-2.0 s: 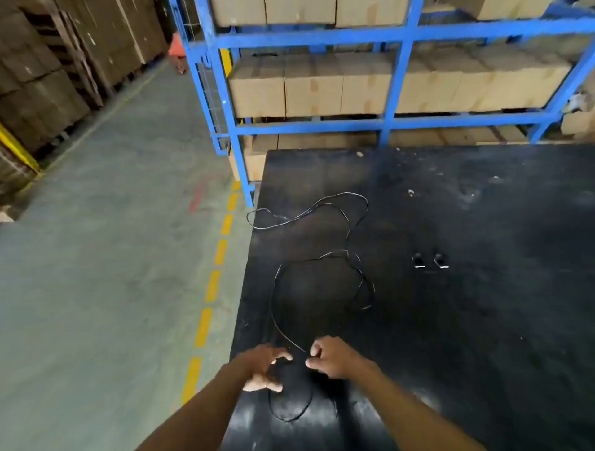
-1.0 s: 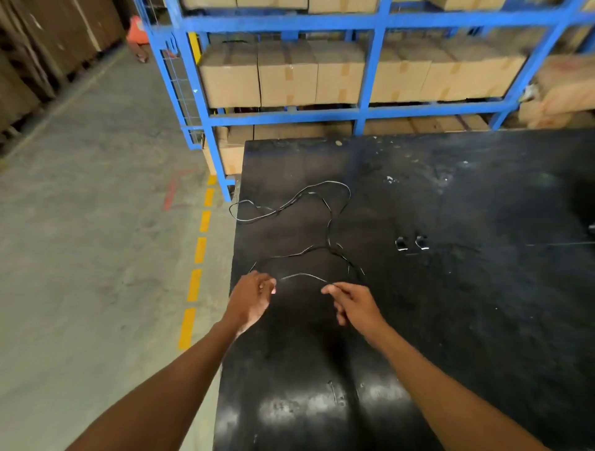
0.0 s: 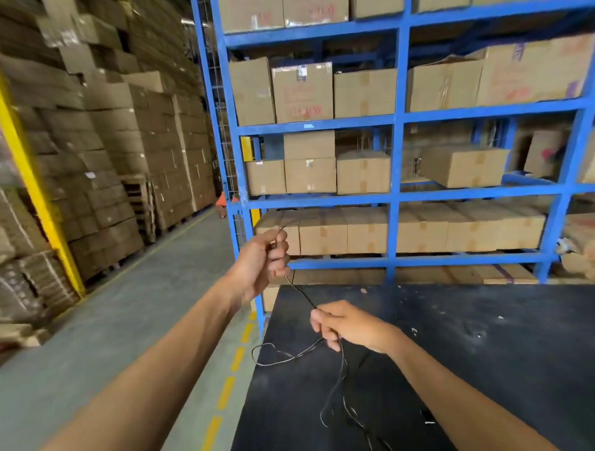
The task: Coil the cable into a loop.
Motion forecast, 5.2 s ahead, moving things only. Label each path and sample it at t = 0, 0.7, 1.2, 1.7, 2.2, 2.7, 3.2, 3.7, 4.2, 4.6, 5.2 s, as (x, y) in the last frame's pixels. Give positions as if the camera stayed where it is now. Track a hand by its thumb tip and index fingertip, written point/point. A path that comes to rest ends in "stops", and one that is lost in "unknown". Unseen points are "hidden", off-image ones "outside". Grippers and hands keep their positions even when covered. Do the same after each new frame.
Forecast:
thin black cable: (314, 325) (304, 312) (271, 303) (291, 310) (260, 298) (276, 300) (244, 297) (283, 290) (249, 291) (254, 290) (236, 273)
left hand: (280, 231)/(280, 241) (266, 257)/(280, 267) (243, 233)/(255, 229) (234, 254)/(238, 271) (218, 244)/(221, 244) (235, 248)/(239, 271) (221, 233)/(233, 228) (246, 248)/(245, 275) (219, 227)/(229, 223) (218, 260)/(221, 274) (205, 215)/(226, 214)
right hand: (312, 310)/(318, 333) (285, 256)/(280, 273) (262, 299)/(260, 325) (255, 234)/(253, 254) (256, 290)/(265, 310) (247, 241)/(248, 261) (231, 304)/(241, 327) (267, 227)/(275, 248) (246, 299)/(256, 321) (285, 270)/(299, 286) (234, 276)/(246, 299)

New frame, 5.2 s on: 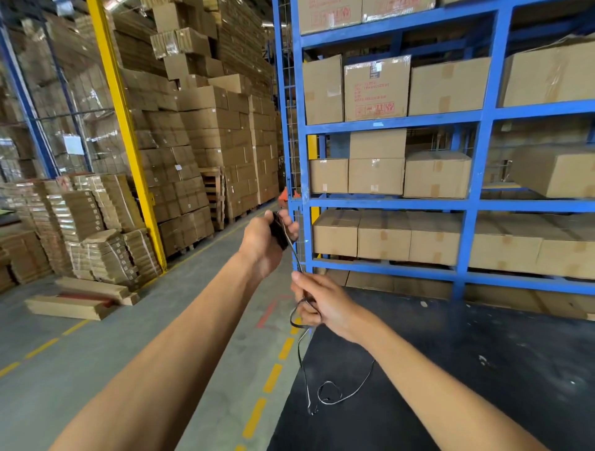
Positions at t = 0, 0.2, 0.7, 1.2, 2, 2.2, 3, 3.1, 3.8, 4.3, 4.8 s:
thin black cable: (293, 270) (275, 240) (270, 271) (248, 244) (234, 261) (237, 243) (249, 236) (251, 237) (302, 263) (335, 289) (344, 282)
left hand: (269, 213)/(288, 214) (251, 199)/(259, 197) (263, 239)/(261, 260) (232, 220)/(253, 232) (229, 238)/(248, 253) (226, 217)/(238, 218) (235, 217)/(252, 217) (238, 215)/(246, 219) (293, 246)/(312, 251) (337, 267)/(338, 281) (341, 272)/(353, 283)
right hand: (291, 274)/(300, 297) (305, 296)/(314, 319) (331, 265)/(337, 278) (268, 266)/(266, 272) (243, 263)/(246, 286) (250, 304)/(259, 331) (262, 293)/(267, 317) (279, 300)/(288, 323) (314, 286)/(311, 302) (354, 298)/(359, 315) (364, 249)/(360, 261)

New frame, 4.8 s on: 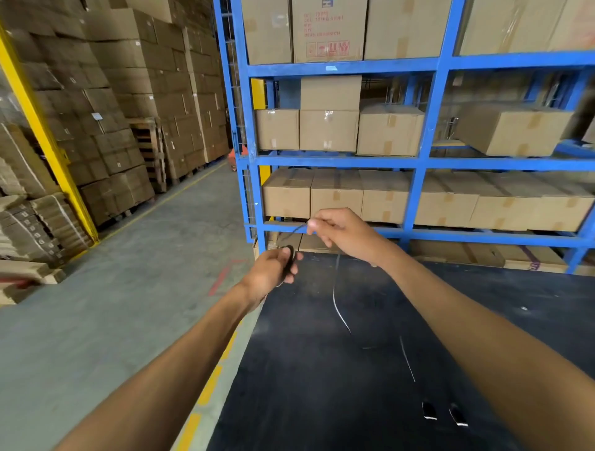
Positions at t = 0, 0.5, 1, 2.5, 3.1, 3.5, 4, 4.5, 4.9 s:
thin black cable: (288, 260) (284, 220) (308, 270) (234, 195) (243, 222) (233, 206) (209, 243) (171, 230) (152, 209)
left hand: (285, 247)/(300, 260) (272, 208)/(286, 203) (308, 253)/(314, 274) (219, 176)/(238, 172) (246, 203)/(253, 238) (218, 172)/(253, 187) (196, 197)/(189, 226) (153, 179)/(136, 211) (129, 174)/(112, 195)
right hand: (311, 221)/(307, 236) (311, 253)/(307, 266) (330, 234)/(335, 251) (246, 284)/(262, 314) (278, 175)/(284, 218) (222, 257)/(218, 288) (246, 239)/(250, 271) (236, 208)/(220, 245) (186, 281)/(183, 250)

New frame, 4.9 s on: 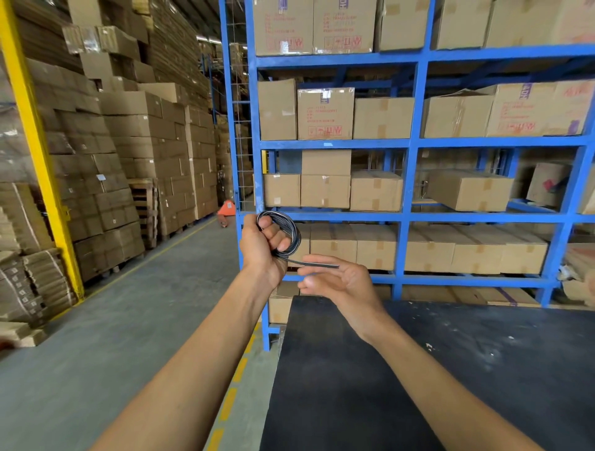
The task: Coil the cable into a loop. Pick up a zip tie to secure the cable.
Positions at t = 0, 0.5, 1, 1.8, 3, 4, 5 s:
thin black cable: (280, 235) (297, 248) (303, 245) (371, 254) (421, 329) (393, 331) (336, 295)
black tie with white tag: (474, 429) (474, 429) (474, 429) (474, 429) (474, 429) (405, 343) (340, 288)
left hand: (262, 215)/(265, 226) (282, 222)/(281, 241) (287, 220)/(291, 240) (364, 215)/(366, 252) (418, 314)/(417, 318) (388, 318)/(388, 323) (332, 276)/(332, 283)
right hand: (306, 277)/(301, 259) (317, 251)/(322, 245) (311, 250)/(319, 247) (378, 254)/(383, 250) (442, 332)/(439, 332) (407, 346)/(405, 339) (342, 285)/(333, 283)

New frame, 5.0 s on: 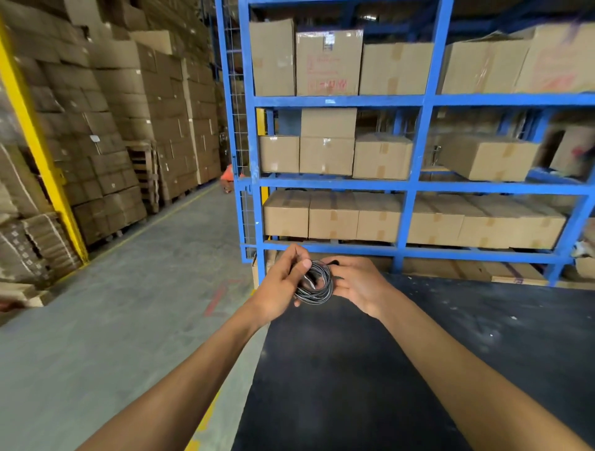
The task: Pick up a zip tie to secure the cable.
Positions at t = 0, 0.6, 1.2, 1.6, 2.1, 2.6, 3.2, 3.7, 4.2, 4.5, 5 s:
thin black cable: (313, 283) (319, 265) (331, 257) (329, 257) (324, 259) (318, 267) (314, 266) (327, 272) (367, 288) (391, 306) (411, 324)
black tie with white tag: (321, 272) (323, 252) (336, 253) (334, 250) (330, 250) (327, 253) (322, 249) (337, 257) (378, 273) (400, 291) (419, 308)
left hand: (309, 260)/(308, 269) (312, 242)/(313, 250) (324, 234)/(324, 242) (320, 234)/(320, 242) (320, 236)/(320, 244) (317, 240)/(314, 250) (306, 242)/(307, 249) (320, 248)/(321, 256) (359, 266)/(357, 275) (382, 288)/(382, 295) (402, 308)/(402, 314)
right hand: (322, 270)/(313, 267) (329, 257)/(317, 250) (344, 242)/(336, 240) (346, 242)/(344, 232) (324, 259)/(329, 241) (331, 247)/(330, 248) (326, 242)/(326, 245) (340, 253)/(334, 253) (375, 267)/(374, 267) (399, 288)/(396, 286) (421, 302)/(415, 306)

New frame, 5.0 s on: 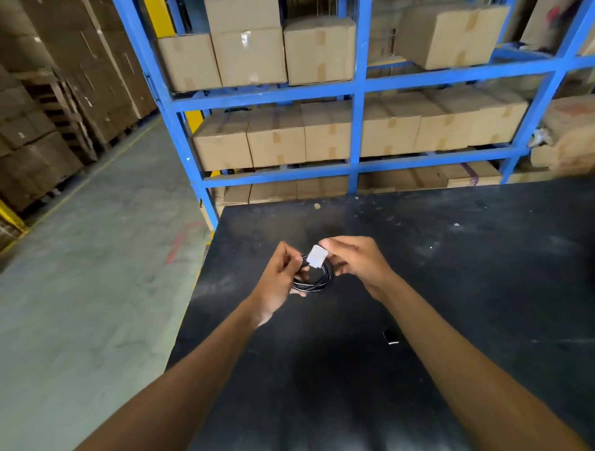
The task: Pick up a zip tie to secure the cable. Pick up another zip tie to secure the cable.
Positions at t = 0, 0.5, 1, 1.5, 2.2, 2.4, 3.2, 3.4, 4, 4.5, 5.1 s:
thin black cable: (311, 273) (337, 294) (346, 306) (326, 302) (245, 299) (197, 286) (105, 252) (79, 250) (112, 232) (111, 239) (116, 228)
black tie with white tag: (317, 256) (338, 277) (342, 290) (313, 291) (228, 286) (176, 274) (75, 239) (48, 239) (69, 216) (66, 221) (70, 207)
black tie with white tag: (390, 337) (390, 337) (385, 345) (387, 357) (285, 297) (250, 286) (177, 254) (173, 240) (147, 208) (147, 203) (115, 196)
left hand: (301, 257)/(299, 264) (324, 283)/(325, 286) (331, 298)/(334, 296) (315, 298)/(323, 292) (234, 291)/(243, 289) (183, 281)/(194, 275) (81, 266)/(102, 238) (68, 259)/(67, 248) (79, 203)/(126, 206) (88, 211)/(112, 208) (83, 196)/(106, 199)
right hand: (324, 245)/(318, 250) (389, 339)/(376, 323) (396, 347)/(380, 341) (395, 354)/(382, 351) (287, 308)/(294, 308) (249, 292)/(258, 294) (169, 251)/(171, 243) (169, 239)/(169, 229) (117, 215)/(122, 207) (128, 208)/(122, 206) (111, 195)/(91, 186)

